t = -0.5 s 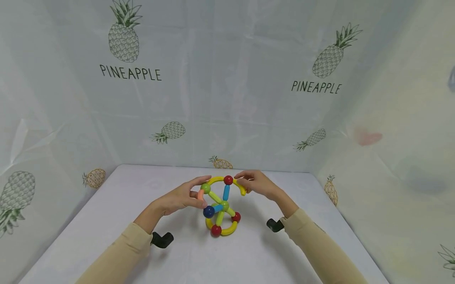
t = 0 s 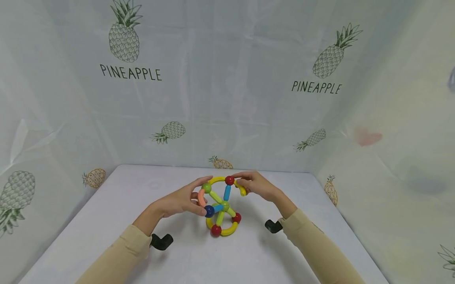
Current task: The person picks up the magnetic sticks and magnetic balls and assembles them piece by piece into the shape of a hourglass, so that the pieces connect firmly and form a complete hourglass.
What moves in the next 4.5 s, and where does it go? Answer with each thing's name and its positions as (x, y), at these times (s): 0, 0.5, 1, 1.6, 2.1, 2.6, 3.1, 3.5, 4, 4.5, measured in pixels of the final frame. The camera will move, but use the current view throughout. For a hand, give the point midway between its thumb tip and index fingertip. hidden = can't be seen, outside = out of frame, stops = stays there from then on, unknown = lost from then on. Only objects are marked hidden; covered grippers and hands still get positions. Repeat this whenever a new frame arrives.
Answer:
yellow curved magnetic stick: (241, 188) (242, 191) (246, 194) (242, 199) (240, 200) (236, 202) (236, 202) (238, 201) (240, 197) (241, 196)
left hand: (209, 196) (210, 197) (211, 198) (214, 197) (216, 196) (219, 196) (220, 194) (215, 186) (217, 182) (218, 182)
right hand: (234, 182) (237, 183) (240, 186) (240, 187) (240, 189) (240, 190) (240, 189) (238, 185) (241, 182) (240, 181)

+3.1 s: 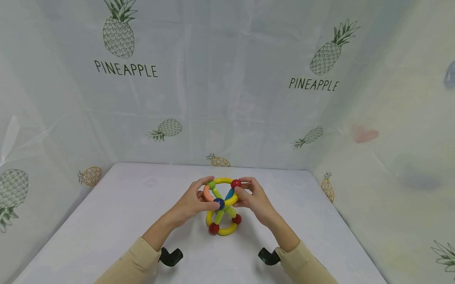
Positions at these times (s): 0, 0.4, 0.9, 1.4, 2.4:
left hand: (217, 192) (212, 184) (214, 179) stops

